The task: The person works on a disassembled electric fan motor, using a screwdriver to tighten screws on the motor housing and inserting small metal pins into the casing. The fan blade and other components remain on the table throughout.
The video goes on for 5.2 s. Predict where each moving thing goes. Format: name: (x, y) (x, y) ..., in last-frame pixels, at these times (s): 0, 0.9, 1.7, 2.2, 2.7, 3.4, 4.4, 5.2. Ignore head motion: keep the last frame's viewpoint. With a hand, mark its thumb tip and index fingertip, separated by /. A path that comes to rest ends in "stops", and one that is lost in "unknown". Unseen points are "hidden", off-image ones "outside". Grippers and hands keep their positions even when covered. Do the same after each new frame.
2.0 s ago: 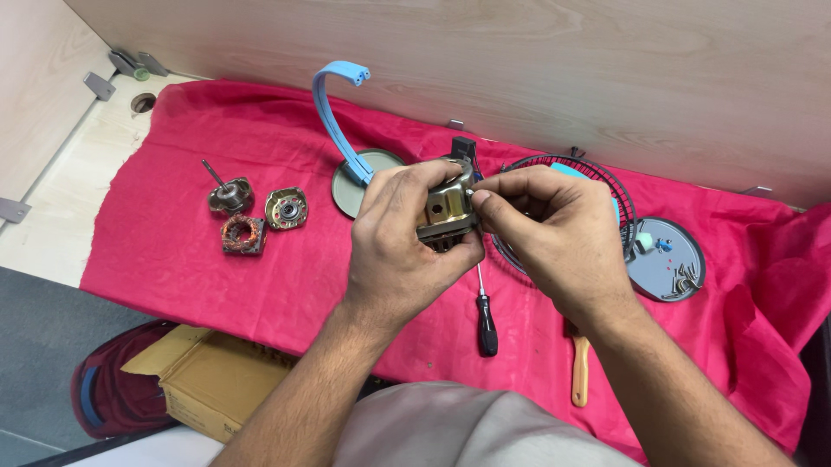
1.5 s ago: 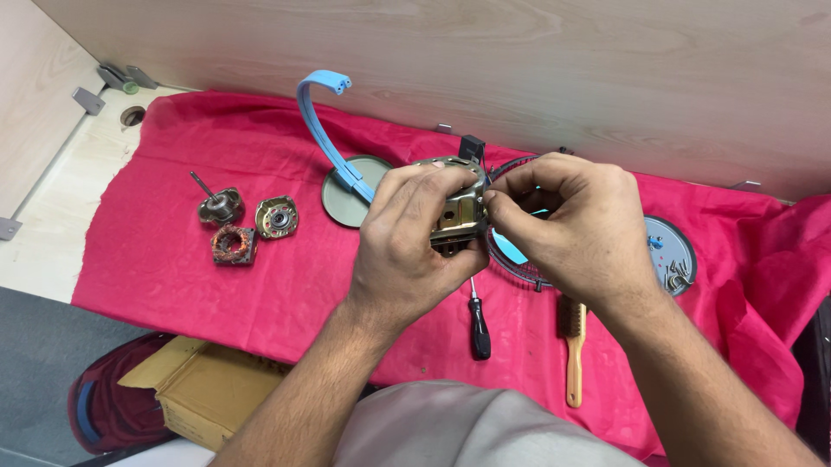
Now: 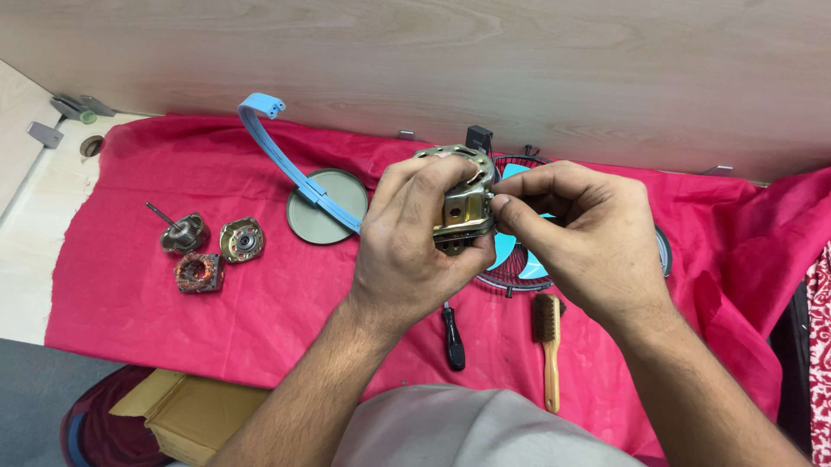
brass-colored fan motor assembly: (457, 201) (459, 198) (452, 197) (452, 201) (452, 203) (465, 195) (462, 185) (465, 181)
left hand: (479, 221)/(468, 166) (485, 221)/(475, 164) (480, 220)/(466, 164) (477, 223)/(466, 169) (476, 229)/(461, 170) (486, 223)/(478, 159) (491, 206)/(476, 150) (494, 206)/(480, 148)
right hand: (503, 202)/(501, 188) (504, 203)/(504, 190) (500, 196)/(496, 176) (500, 203)/(494, 187) (494, 209)/(489, 188) (513, 197)/(505, 177) (512, 175)/(522, 161) (515, 173)/(520, 161)

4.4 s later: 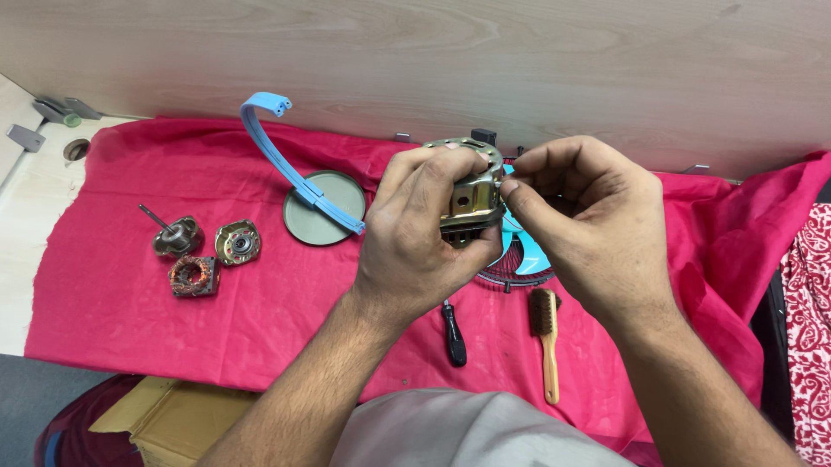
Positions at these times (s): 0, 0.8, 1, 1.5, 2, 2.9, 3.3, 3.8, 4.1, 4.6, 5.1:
right hand: (511, 184)/(520, 170) (514, 182)/(519, 171) (517, 182)/(522, 168) (515, 183)/(520, 172) (507, 190)/(512, 170) (533, 179)/(524, 166) (515, 195)/(505, 174) (508, 198)/(504, 179) (507, 203)/(502, 185) (511, 198)/(509, 180) (515, 207)/(508, 179)

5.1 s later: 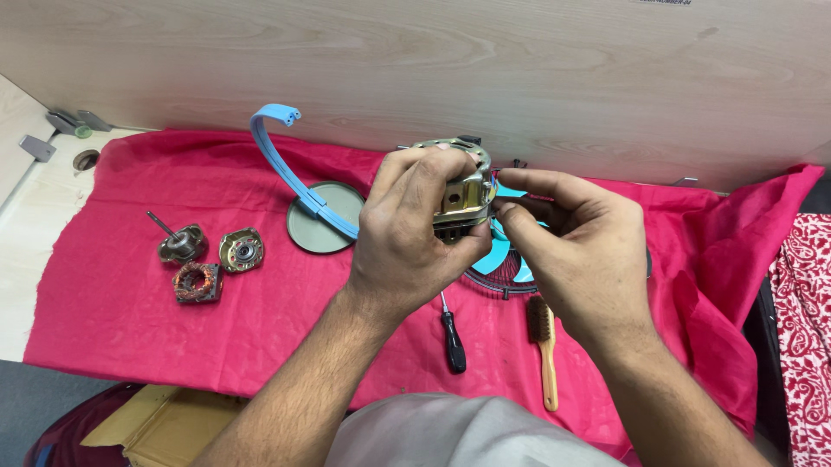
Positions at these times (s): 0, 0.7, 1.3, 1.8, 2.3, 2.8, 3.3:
brass-colored fan motor assembly: (454, 192) (454, 195) (451, 193) (441, 195) (417, 205) (395, 240) (389, 264)
left hand: (478, 213)/(470, 166) (479, 217)/(473, 165) (476, 218)/(466, 166) (463, 220)/(453, 166) (443, 227)/(423, 173) (402, 233)/(384, 197) (405, 283)/(395, 238)
right hand: (509, 205)/(502, 179) (495, 191)/(495, 183) (503, 210)/(494, 186) (499, 211)/(480, 189) (478, 227)/(461, 210) (406, 277)/(434, 191) (407, 288)/(420, 233)

